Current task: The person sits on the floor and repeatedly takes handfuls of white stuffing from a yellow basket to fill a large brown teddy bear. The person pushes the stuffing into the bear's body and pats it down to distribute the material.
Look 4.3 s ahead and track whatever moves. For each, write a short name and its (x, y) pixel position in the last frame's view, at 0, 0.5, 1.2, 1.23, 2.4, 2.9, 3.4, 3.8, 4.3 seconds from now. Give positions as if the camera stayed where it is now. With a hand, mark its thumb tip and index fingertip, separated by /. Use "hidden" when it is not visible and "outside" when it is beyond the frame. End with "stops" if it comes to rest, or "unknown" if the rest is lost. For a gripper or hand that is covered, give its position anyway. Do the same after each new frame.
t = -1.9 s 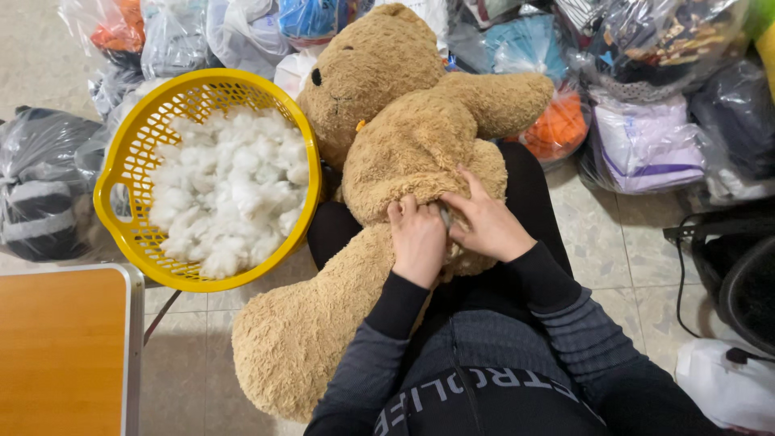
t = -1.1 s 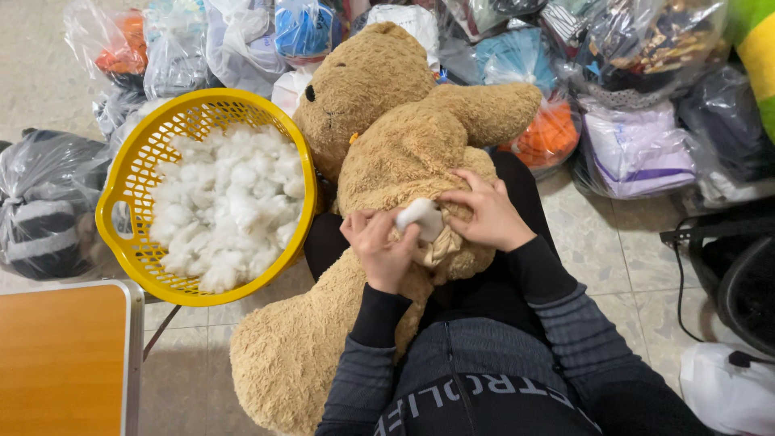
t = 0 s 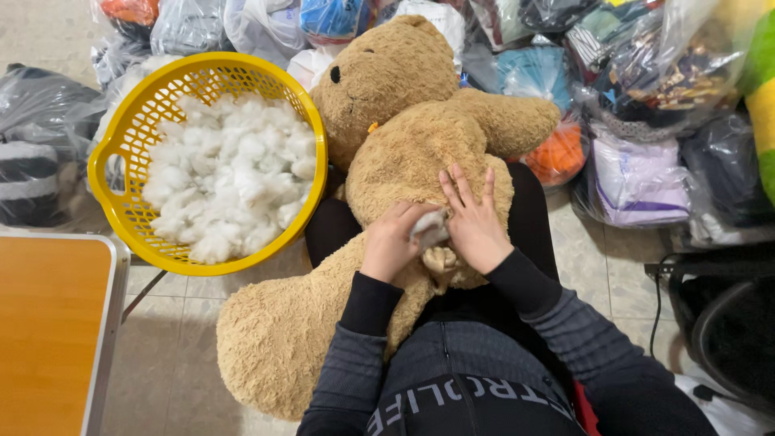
white stuffing clump: (429, 226) (412, 219) (398, 197) (400, 197) (181, 217) hidden hidden hidden hidden
small white stuffing tuft: hidden hidden hidden hidden (445, 203) (486, 195) (488, 205) (465, 211) (442, 212)
left hand: (428, 228)/(436, 206) (405, 211)/(407, 200) (409, 217)/(372, 187) (416, 222)/(372, 188) (235, 192)/(230, 188) (467, 239)/(427, 164) (459, 230)/(457, 215) (423, 214)/(437, 203) (432, 210)/(429, 200)
right hand: (459, 238)/(465, 237) (450, 229)/(442, 227) (416, 183)/(413, 174) (414, 182)/(411, 173) (443, 222)/(432, 199) (476, 206)/(461, 190) (469, 207)/(459, 181) (454, 218)/(441, 186) (441, 230)/(446, 185)

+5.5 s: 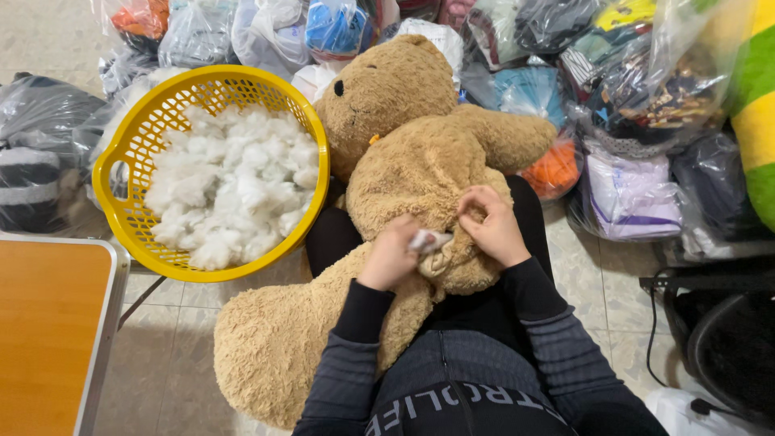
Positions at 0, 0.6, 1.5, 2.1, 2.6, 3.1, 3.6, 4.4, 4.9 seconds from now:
small white stuffing tuft: (427, 241) (340, 200) hidden hidden hidden hidden hidden hidden hidden
large white stuffing clump: hidden hidden hidden hidden (462, 242) (462, 236) (456, 237) (464, 223) (453, 236)
left hand: (425, 240)/(422, 240) (318, 201)/(331, 194) (391, 210)/(385, 192) (430, 226)/(430, 207) (430, 225)/(429, 207) (442, 253)/(442, 246) (451, 258)/(454, 237) (448, 213)/(445, 207) (457, 245)/(451, 228)
right hand: (461, 218)/(460, 210) (439, 256)/(438, 249) (448, 258)/(456, 263) (455, 266)/(458, 259) (460, 250)/(459, 237) (459, 241)/(458, 234) (462, 241)/(460, 234) (479, 217)/(467, 215) (453, 244)/(457, 228)

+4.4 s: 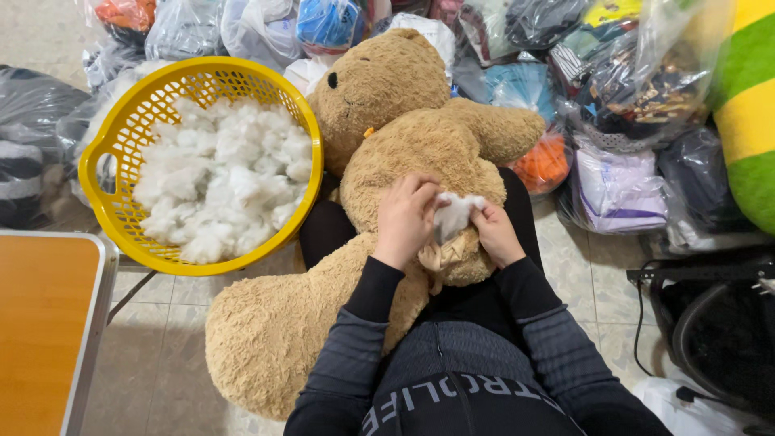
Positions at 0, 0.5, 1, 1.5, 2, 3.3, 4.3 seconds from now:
large white stuffing clump: (455, 212) (445, 226) (428, 224) (446, 244) (463, 245) (430, 214) (414, 212)
left hand: (440, 202)/(437, 196) (448, 234)/(443, 217) (430, 228)/(435, 215) (441, 252)/(441, 235) (454, 255)/(446, 244) (426, 206)/(426, 194) (401, 214)/(406, 160)
right hand: (470, 207)/(458, 205) (445, 233)/(448, 217) (453, 251)/(455, 205) (458, 252)/(451, 208) (451, 268)/(447, 213) (455, 264)/(460, 203) (431, 251)/(441, 221)

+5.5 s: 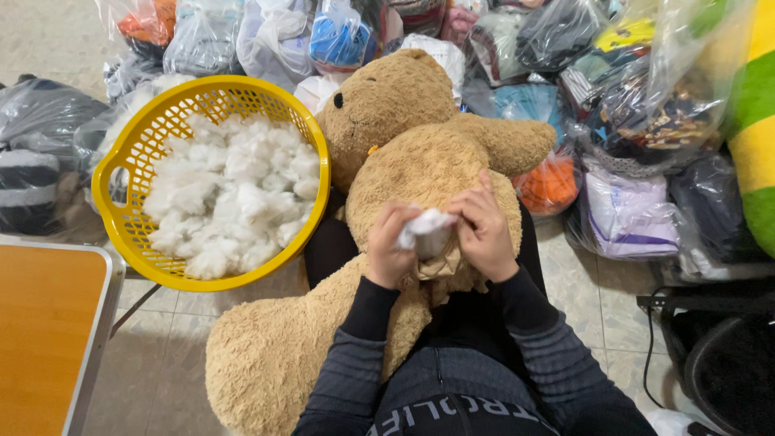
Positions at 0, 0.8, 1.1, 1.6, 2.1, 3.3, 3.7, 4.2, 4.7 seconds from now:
large brown teddy bear: (414, 193) (407, 198) (399, 197) (407, 200) (411, 196) stops
large white stuffing clump: (427, 229) (446, 225) (469, 233) (440, 228) (427, 226) (443, 215) (443, 213) (422, 211) (450, 214)
left hand: (421, 224)/(420, 210) (449, 233)/(449, 215) (461, 239)/(469, 221) (436, 226)/(441, 215) (420, 217)/(422, 207) (450, 228)/(441, 206) (433, 227)/(440, 203) (410, 206)/(408, 183) (463, 264)/(424, 175)
right hand: (456, 214)/(449, 213) (479, 202)/(461, 202) (487, 216)/(464, 216) (435, 274)/(465, 219) (446, 269)/(472, 217) (461, 224)/(455, 209) (459, 211)/(449, 209) (439, 269)/(452, 220) (440, 264)/(457, 217)

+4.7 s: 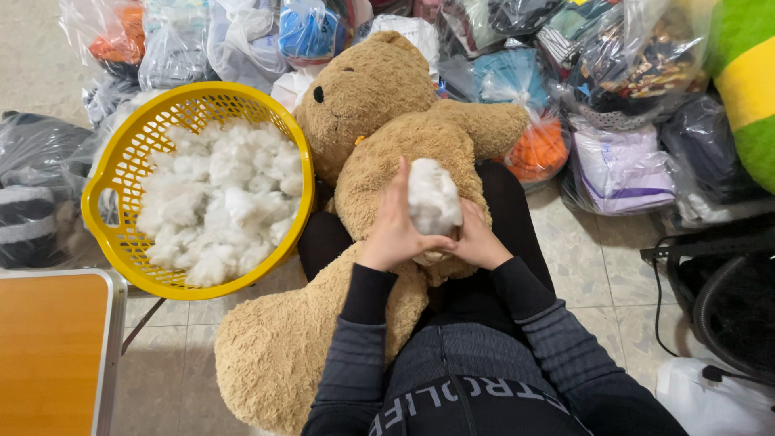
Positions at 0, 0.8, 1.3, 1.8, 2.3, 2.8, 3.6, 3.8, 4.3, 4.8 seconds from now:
large brown teddy bear: (398, 182) (401, 182) (397, 185) (371, 201) (371, 201) (381, 190) (400, 182) stops
large white stuffing clump: (432, 197) (400, 201) (345, 198) (388, 201) (268, 197) hidden hidden hidden hidden hidden
white stuffing clump: hidden hidden hidden hidden (405, 256) (418, 241) (425, 232) (427, 230) (430, 226) (415, 221)
left hand: (452, 246)/(401, 161) (382, 210)/(381, 181) (322, 199)/(318, 180) (378, 220)/(355, 179) (258, 205)/(266, 193) (312, 189)/(309, 177) (443, 245)/(432, 241) (442, 247)/(429, 235) (417, 230)/(423, 216) (397, 221)/(400, 197)
right hand: (433, 247)/(445, 198) (428, 256)/(442, 187) (445, 233)/(428, 224) (422, 189)/(412, 174) (393, 244)/(386, 205) (430, 261)/(417, 234) (446, 237)/(444, 237) (446, 228)/(444, 225) (444, 260)/(441, 208) (465, 258)/(455, 249)

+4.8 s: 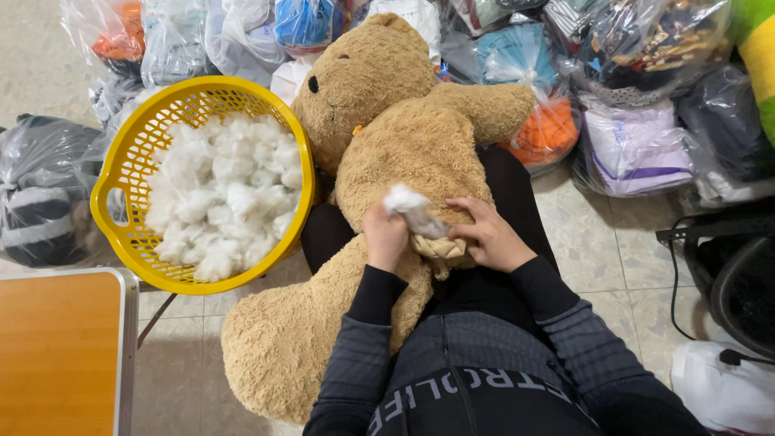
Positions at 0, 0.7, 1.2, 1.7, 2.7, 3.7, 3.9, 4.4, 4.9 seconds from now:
large brown teddy bear: (400, 172) (390, 174) (378, 178) (378, 181) (382, 182) (373, 181) (373, 180) (374, 180) (380, 180)
white stuffing clump: (413, 210) (395, 203) (396, 210) (411, 214) (391, 206) (405, 209) (407, 207) (395, 211) (383, 203)
left hand: (395, 210)/(397, 186) (396, 195)/(378, 164) (393, 191)/(390, 179) (414, 213)/(415, 191) (400, 194)/(392, 184) (418, 215)/(401, 184) (428, 222)/(416, 196) (410, 213)/(400, 193) (390, 204)/(380, 186)
right hand: (464, 246)/(453, 237) (435, 241)/(430, 230) (427, 220)/(429, 217) (414, 213)/(421, 200) (425, 235)/(426, 231) (431, 195)/(427, 195) (411, 189)/(410, 189) (417, 229)/(418, 210) (416, 229)/(415, 223)

